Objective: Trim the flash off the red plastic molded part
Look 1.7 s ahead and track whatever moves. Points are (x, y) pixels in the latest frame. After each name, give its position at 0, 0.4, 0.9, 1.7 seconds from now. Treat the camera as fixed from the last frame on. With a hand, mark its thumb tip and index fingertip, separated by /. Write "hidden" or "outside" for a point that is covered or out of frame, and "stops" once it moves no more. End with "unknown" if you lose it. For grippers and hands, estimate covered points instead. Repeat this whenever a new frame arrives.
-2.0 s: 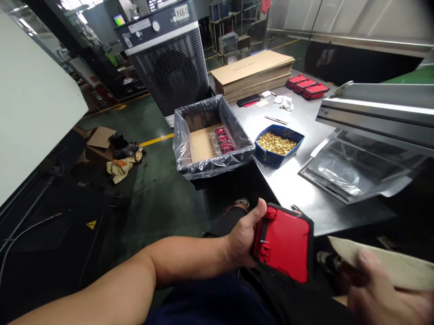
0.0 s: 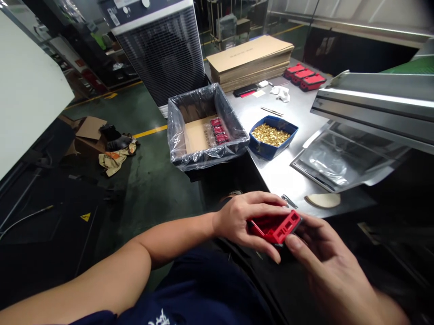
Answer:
red and black molded plastic part: (277, 228) (280, 237) (284, 247) (278, 240)
left hand: (281, 270)/(292, 212) (280, 288)/(300, 219) (283, 305)/(308, 229) (273, 306)/(291, 207)
right hand: (287, 234)/(291, 214) (298, 236)/(295, 222) (317, 233)/(297, 226) (291, 201)/(296, 199)

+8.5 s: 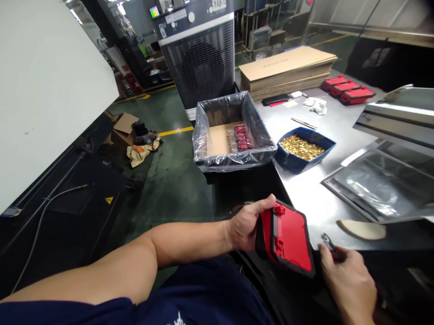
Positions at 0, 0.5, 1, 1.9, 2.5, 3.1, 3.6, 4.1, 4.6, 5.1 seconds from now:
red and black molded plastic part: (288, 237) (256, 289) (254, 288) (265, 249) (270, 258) (272, 271) (281, 274) (304, 278) (309, 290) (305, 269)
small metal clippers: (330, 245) (336, 256) (352, 251) (268, 235) (282, 240) (277, 243) (310, 254) (348, 267) (340, 267) (350, 268)
left hand: (268, 196)/(292, 220) (268, 250)/(260, 258) (270, 237)/(289, 288) (256, 200)/(285, 224) (258, 200)/(288, 233) (262, 211)/(294, 243) (260, 212)/(298, 247) (295, 242)/(296, 244) outside/(300, 270) (303, 303)/(285, 250)
right hand: (321, 244)/(333, 251) (324, 252)/(338, 256) (337, 250)/(356, 252) (269, 250)/(269, 240) (286, 259)/(284, 241) (289, 268)/(281, 237) unknown

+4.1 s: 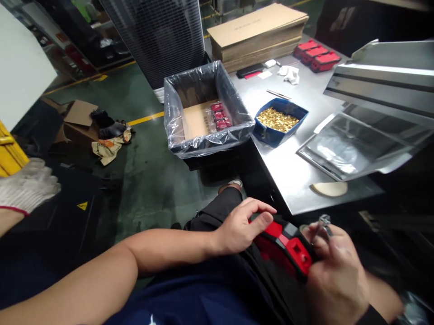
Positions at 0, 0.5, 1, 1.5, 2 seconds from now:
red and black molded plastic part: (286, 246) (292, 258) (287, 237) (298, 251) (268, 243)
small metal clippers: (323, 227) (318, 230) (323, 225) (356, 226) (319, 202)
left hand: (277, 216)/(277, 215) (316, 303)/(283, 241) (287, 270)/(268, 224) (285, 269)/(274, 225) (268, 273)/(281, 214)
right hand: (332, 234)/(313, 229) (329, 234)/(310, 236) (329, 225)/(313, 224) (379, 231)/(336, 224) (318, 205)/(314, 204)

